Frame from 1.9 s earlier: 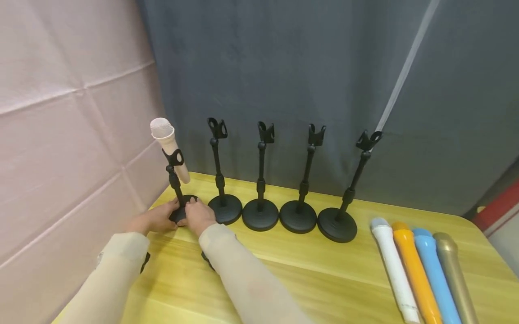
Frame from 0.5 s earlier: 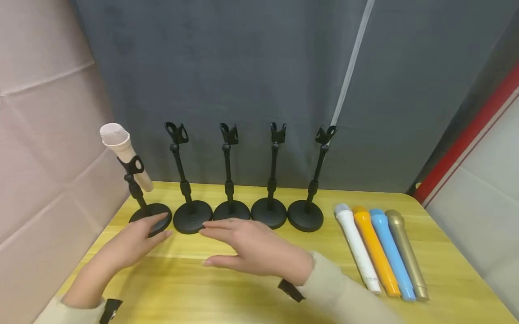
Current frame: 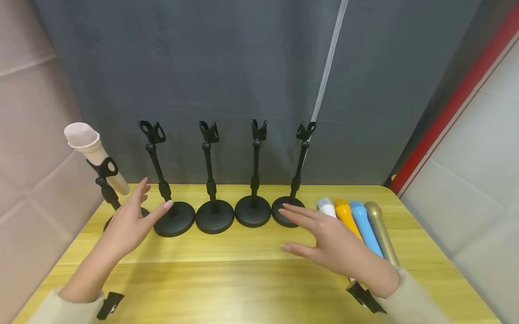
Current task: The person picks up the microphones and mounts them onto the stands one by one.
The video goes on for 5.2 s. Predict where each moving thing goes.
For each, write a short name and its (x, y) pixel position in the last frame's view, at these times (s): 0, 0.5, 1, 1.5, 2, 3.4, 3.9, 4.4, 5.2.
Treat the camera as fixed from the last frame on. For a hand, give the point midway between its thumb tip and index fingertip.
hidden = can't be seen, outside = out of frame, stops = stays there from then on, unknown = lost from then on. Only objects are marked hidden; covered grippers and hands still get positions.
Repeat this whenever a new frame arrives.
black desktop microphone stand: (165, 188) (165, 188) (165, 188) (162, 184) (161, 183) (158, 186) (157, 190) (177, 198) (238, 208)
gold microphone: (382, 233) (382, 233) (382, 233) (382, 233) (385, 241) (395, 237) (402, 237) (395, 230) (361, 216)
left hand: (155, 189) (160, 175) (165, 168) (165, 168) (169, 166) (164, 178) (164, 184) (188, 200) (250, 219)
right hand: (280, 231) (352, 203) (382, 206) (391, 221) (386, 232) (390, 230) (398, 225) (389, 220) (352, 207)

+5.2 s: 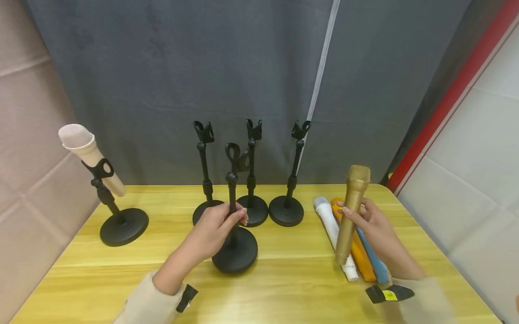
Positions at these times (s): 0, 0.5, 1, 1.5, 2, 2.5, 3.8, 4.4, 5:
black desktop microphone stand: (233, 207) (252, 213) (264, 217) (267, 218) stops
gold microphone: (351, 212) (335, 205) (326, 201) (323, 195) (315, 178) (312, 150) (280, 153) stops
left hand: (245, 218) (264, 224) (275, 227) stops
right hand: (348, 205) (334, 201) (325, 194) (317, 189) (307, 176) (299, 151) (260, 161) stops

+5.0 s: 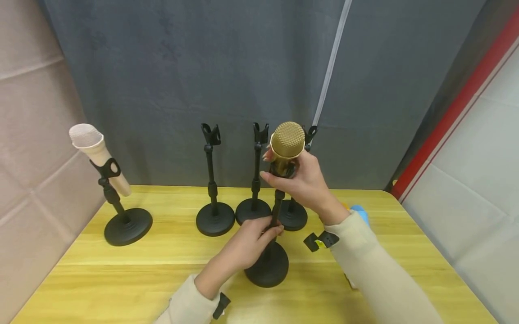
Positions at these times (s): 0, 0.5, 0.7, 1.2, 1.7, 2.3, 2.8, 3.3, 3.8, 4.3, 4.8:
right hand: (265, 165) (261, 172) (261, 172) (271, 174) (281, 206) (269, 244) (261, 259) (262, 262) unknown

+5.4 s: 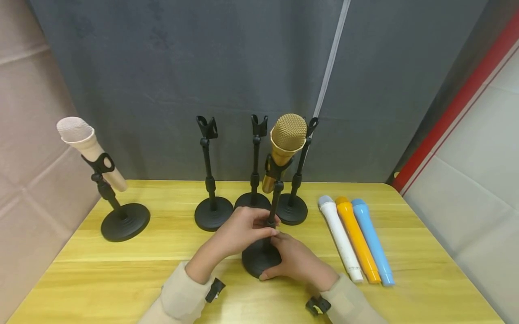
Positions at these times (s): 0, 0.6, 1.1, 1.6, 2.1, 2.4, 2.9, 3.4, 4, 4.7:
black desktop microphone stand: (272, 217) (273, 218) (273, 217) (273, 218) (272, 220) (271, 222) (270, 224) stops
gold microphone: (282, 152) (282, 152) (282, 152) (282, 152) (280, 166) (278, 177) (276, 185) stops

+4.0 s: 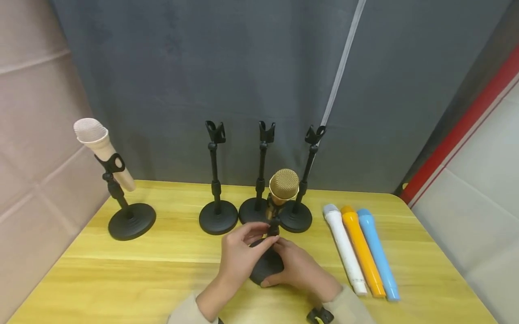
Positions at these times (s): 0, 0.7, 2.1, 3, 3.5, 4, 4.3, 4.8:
left hand: (274, 234) (280, 233) (278, 232) (277, 235) (266, 260) (266, 268) stops
right hand: (263, 263) (263, 262) (263, 263) (264, 264) (262, 266) (267, 268) (271, 267) (272, 270)

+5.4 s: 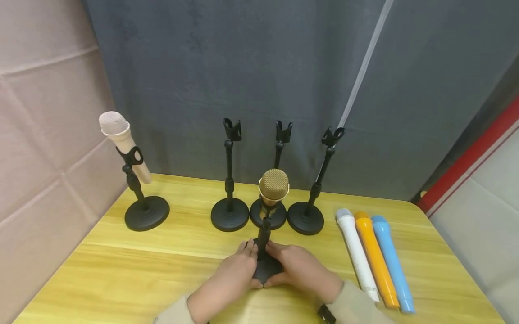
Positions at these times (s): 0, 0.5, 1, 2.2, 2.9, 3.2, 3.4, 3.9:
black desktop microphone stand: (264, 237) (240, 235) (213, 234) (183, 210) (181, 195) (179, 191) stops
gold microphone: (272, 194) (242, 192) (211, 189) (178, 169) (175, 156) stops
left hand: (260, 270) (237, 269) (214, 268) (189, 245) (185, 229) (184, 224) (184, 223) (178, 229)
right hand: (263, 268) (241, 266) (216, 264) (189, 245) (185, 229) (185, 224) (184, 223) (203, 245)

